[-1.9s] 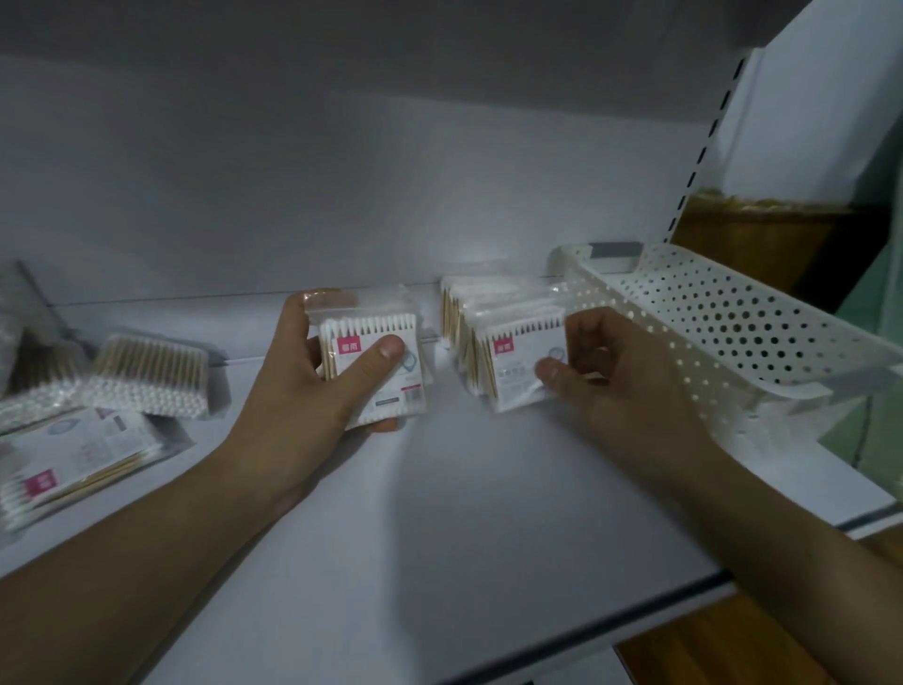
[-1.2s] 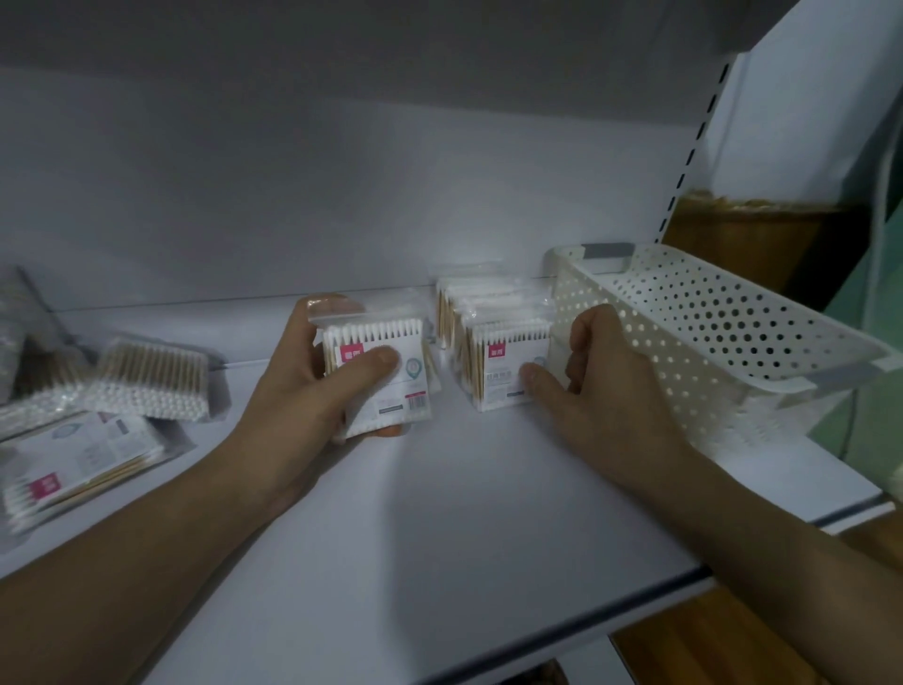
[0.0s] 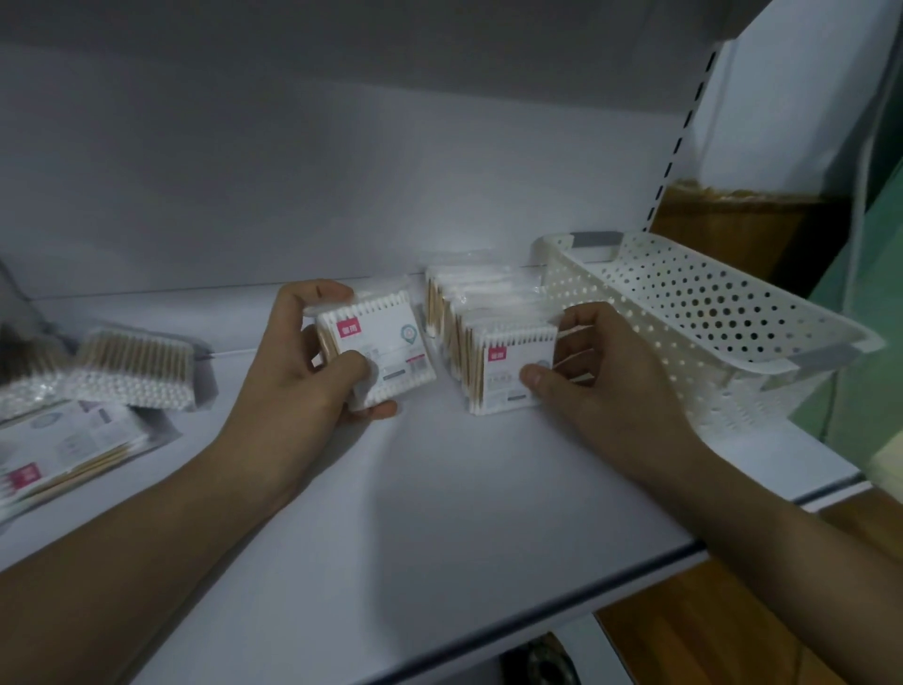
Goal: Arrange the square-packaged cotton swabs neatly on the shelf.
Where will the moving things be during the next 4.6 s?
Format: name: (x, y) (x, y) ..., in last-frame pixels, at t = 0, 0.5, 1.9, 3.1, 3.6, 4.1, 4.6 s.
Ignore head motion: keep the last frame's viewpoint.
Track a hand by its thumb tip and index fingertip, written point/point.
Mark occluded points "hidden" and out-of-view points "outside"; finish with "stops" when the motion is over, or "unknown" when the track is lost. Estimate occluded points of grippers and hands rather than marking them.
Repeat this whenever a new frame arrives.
square cotton swab pack: (378, 349) (443, 346) (519, 384) hidden hidden hidden hidden
square cotton swab pack: hidden (359, 329) (393, 342) (536, 400) (532, 395) (550, 401) (550, 401)
square cotton swab pack: (133, 369) (133, 369) (133, 369) (133, 369) (133, 369) (133, 369) (109, 334)
left hand: (365, 369)/(356, 302) (427, 362)/(364, 279) (393, 366)/(362, 264) (410, 427)/(412, 395) (415, 426)/(412, 393) (150, 418)/(170, 352) outside/(4, 406)
right hand: (523, 368)/(553, 333) (478, 360)/(496, 312) (532, 385)/(573, 329) (547, 406)/(576, 379) (537, 431)/(593, 355) (292, 378)/(282, 303) (160, 345)/(146, 326)

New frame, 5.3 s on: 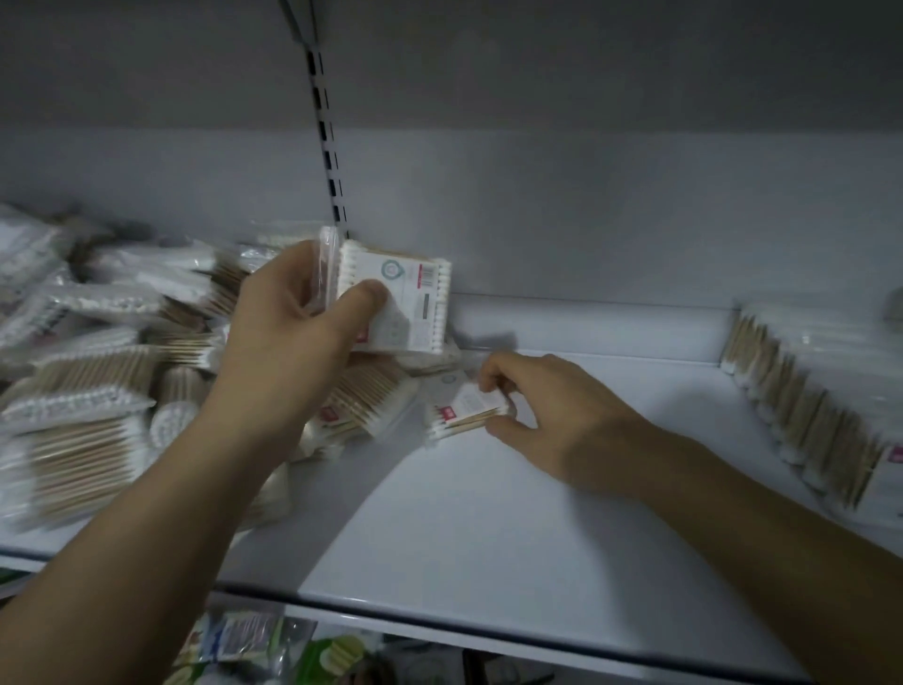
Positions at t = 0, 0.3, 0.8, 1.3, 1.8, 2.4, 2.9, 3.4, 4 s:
square cotton swab pack: (395, 299) (386, 300) (334, 267) (252, 271) hidden hidden hidden hidden hidden
square cotton swab pack: (466, 405) (505, 363) (387, 280) (320, 280) hidden hidden hidden hidden hidden
square cotton swab pack: hidden hidden hidden (468, 325) (327, 286) (287, 286) (218, 238) (217, 228) (650, 346)
square cotton swab pack: hidden hidden hidden hidden hidden (449, 246) (312, 266) (318, 263) (707, 424)
square cotton swab pack: hidden hidden hidden hidden hidden hidden hidden (446, 251) outside
left hand: (380, 288)/(384, 269) (362, 287)/(363, 265) (392, 278)/(373, 263) (336, 280)/(271, 243) (324, 254)/(298, 253) (276, 238)/(256, 239) (290, 248)/(252, 236) (297, 245)/(251, 226) (730, 426)/(656, 363)
right hand: (485, 420)/(483, 390) (550, 354)/(546, 350) (434, 349)/(438, 325) (491, 337)/(477, 323) (391, 277)/(414, 291) (476, 244)/(494, 215) (429, 207)/(424, 217) (457, 278)/(468, 246) outside

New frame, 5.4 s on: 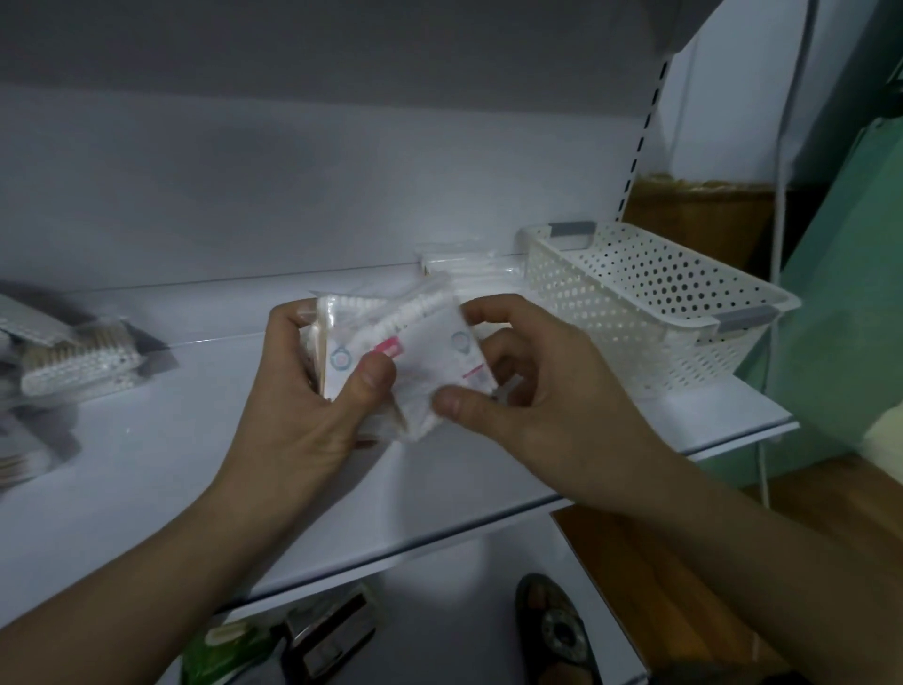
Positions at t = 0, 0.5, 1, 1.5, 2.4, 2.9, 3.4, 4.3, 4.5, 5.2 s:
square cotton swab pack: hidden hidden hidden hidden hidden hidden (279, 277) (264, 292) (257, 287) (285, 304)
square cotton swab pack: hidden hidden hidden (329, 349) (307, 327) (300, 319) (315, 326) (312, 320) (314, 312) (390, 294)
square cotton swab pack: (346, 339) (351, 368) (400, 375) (394, 364) hidden hidden hidden (335, 266) (335, 266) hidden
square cotton swab pack: (420, 360) (548, 394) (540, 393) (525, 392) stops
left hand: (403, 331)/(358, 313) (369, 360)/(329, 322) (412, 370)/(378, 328) (435, 350)/(365, 315) unknown
right hand: (434, 396)/(450, 324) (552, 424)/(569, 389) (545, 421)/(591, 359) (426, 342)/(422, 291) unknown

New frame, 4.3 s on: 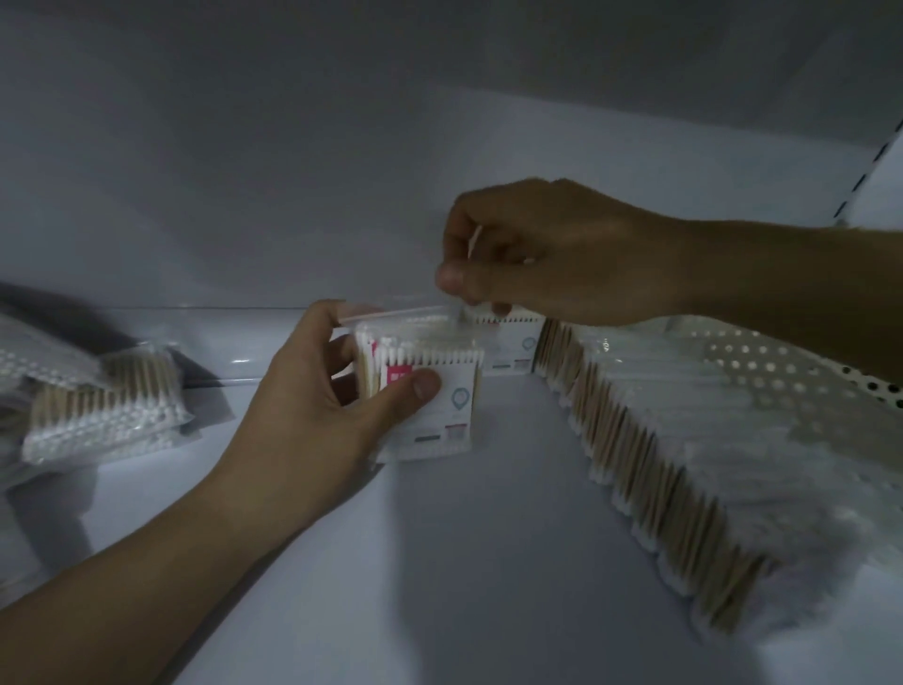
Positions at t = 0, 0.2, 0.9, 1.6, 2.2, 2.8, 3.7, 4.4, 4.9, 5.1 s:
square cotton swab pack: (370, 353) (364, 348) (385, 360) (485, 363) (524, 370) (528, 390) stops
square cotton swab pack: (426, 395) (433, 387) (510, 349) hidden hidden hidden hidden hidden hidden hidden
left hand: (432, 388)/(398, 325) (414, 358)/(387, 321) (375, 377)/(380, 335) (433, 381)/(426, 356) (402, 426)/(379, 406) (133, 502)/(198, 432) outside outside outside outside
right hand: (433, 282)/(455, 279) (436, 363)/(455, 296) (523, 334)/(521, 303) (488, 353)/(466, 289) (534, 358)/(536, 317) (255, 334)/(236, 292) (66, 444)/outside (79, 315)/(91, 324) (74, 457)/(66, 471) (124, 564)/(114, 571)

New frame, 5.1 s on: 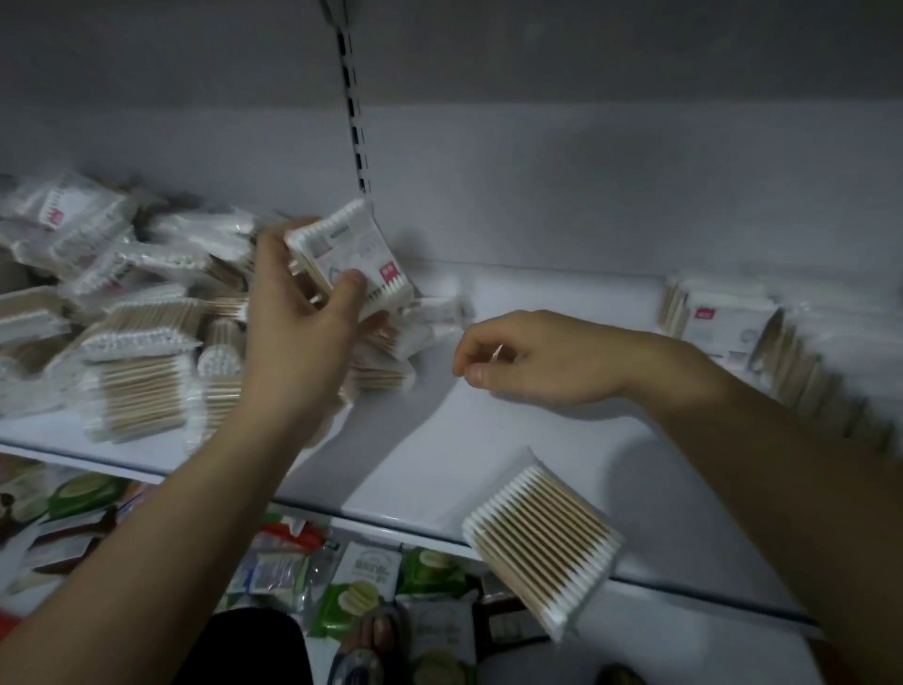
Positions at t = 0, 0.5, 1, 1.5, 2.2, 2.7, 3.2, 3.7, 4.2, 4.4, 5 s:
square cotton swab pack: (350, 263) (352, 277) (387, 313) hidden hidden hidden hidden hidden hidden hidden hidden
square cotton swab pack: (542, 545) (542, 545) (487, 366) (317, 281) (297, 268) (217, 267) (190, 256) (166, 259) hidden hidden hidden
square cotton swab pack: (430, 322) (430, 322) (433, 320) (434, 319) (367, 275) (294, 267) (229, 227) (202, 234) hidden hidden hidden
square cotton swab pack: hidden hidden hidden hidden hidden (416, 260) (289, 263) (267, 261) (143, 274) (60, 286) (132, 289)
square cotton swab pack: hidden hidden hidden hidden hidden (375, 361) (375, 361) (350, 232) (243, 242) (161, 233) (228, 252)
heart-shaped cotton swab box: hidden hidden hidden hidden hidden hidden hidden hidden (246, 411) (233, 415) (432, 314)
left hand: (356, 277)/(335, 240) (358, 287)/(341, 252) (386, 301)/(381, 263) (323, 276)/(289, 227) (370, 248)/(339, 238) (295, 248)/(241, 216) (307, 272)/(236, 236) (278, 241)/(186, 212) (229, 254)/(171, 236) (159, 251)/(57, 221) (223, 260)/(136, 219)
right hand: (464, 372)/(456, 377) (463, 412)/(456, 392) (507, 358)/(495, 321) (423, 344)/(405, 311) (375, 192)/(396, 208) (438, 257)/(428, 261) (374, 320)/(367, 300) (342, 285)/(376, 237) (303, 196)/(297, 220) (237, 400)/(238, 353) (408, 342)/(446, 305)

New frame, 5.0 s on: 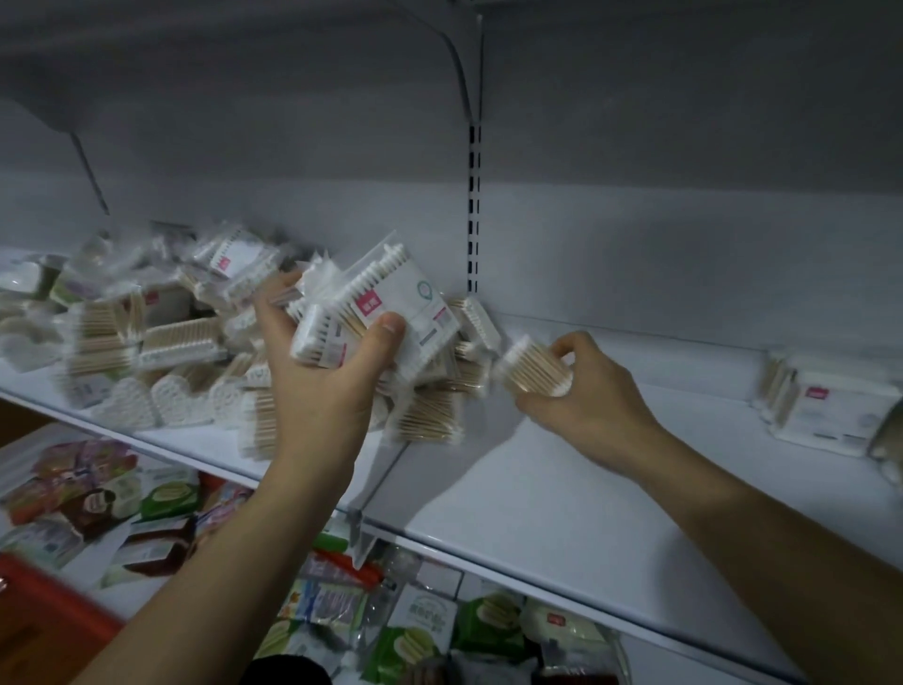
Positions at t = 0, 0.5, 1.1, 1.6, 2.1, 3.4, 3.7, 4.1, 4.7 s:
square cotton swab pack: (323, 336) (320, 345) (401, 338) (638, 333) (673, 381) (717, 416) (719, 420) (742, 415) (783, 369)
square cotton swab pack: (394, 309) (386, 319) (471, 319) (731, 340) (768, 398) (861, 441) (852, 445) outside outside
square cotton swab pack: (477, 322) (477, 322) (589, 274) (882, 354) (855, 418) hidden hidden hidden hidden
left hand: (397, 318)/(328, 279) (395, 331)/(329, 299) (468, 332)/(416, 295) (727, 353)/(675, 313) (757, 405)/(698, 362) (752, 416)/(694, 368) (764, 420)/(700, 376) (796, 397)/(702, 375) (765, 412)/(709, 368)
right hand: (512, 393)/(547, 362) (509, 341)/(561, 297) (613, 269)/(601, 254) (876, 349)/(870, 304) (850, 412)/(852, 366) (853, 438)/(860, 390) (842, 439)/(849, 389) (776, 432)/(794, 368) (834, 398)/(822, 328)

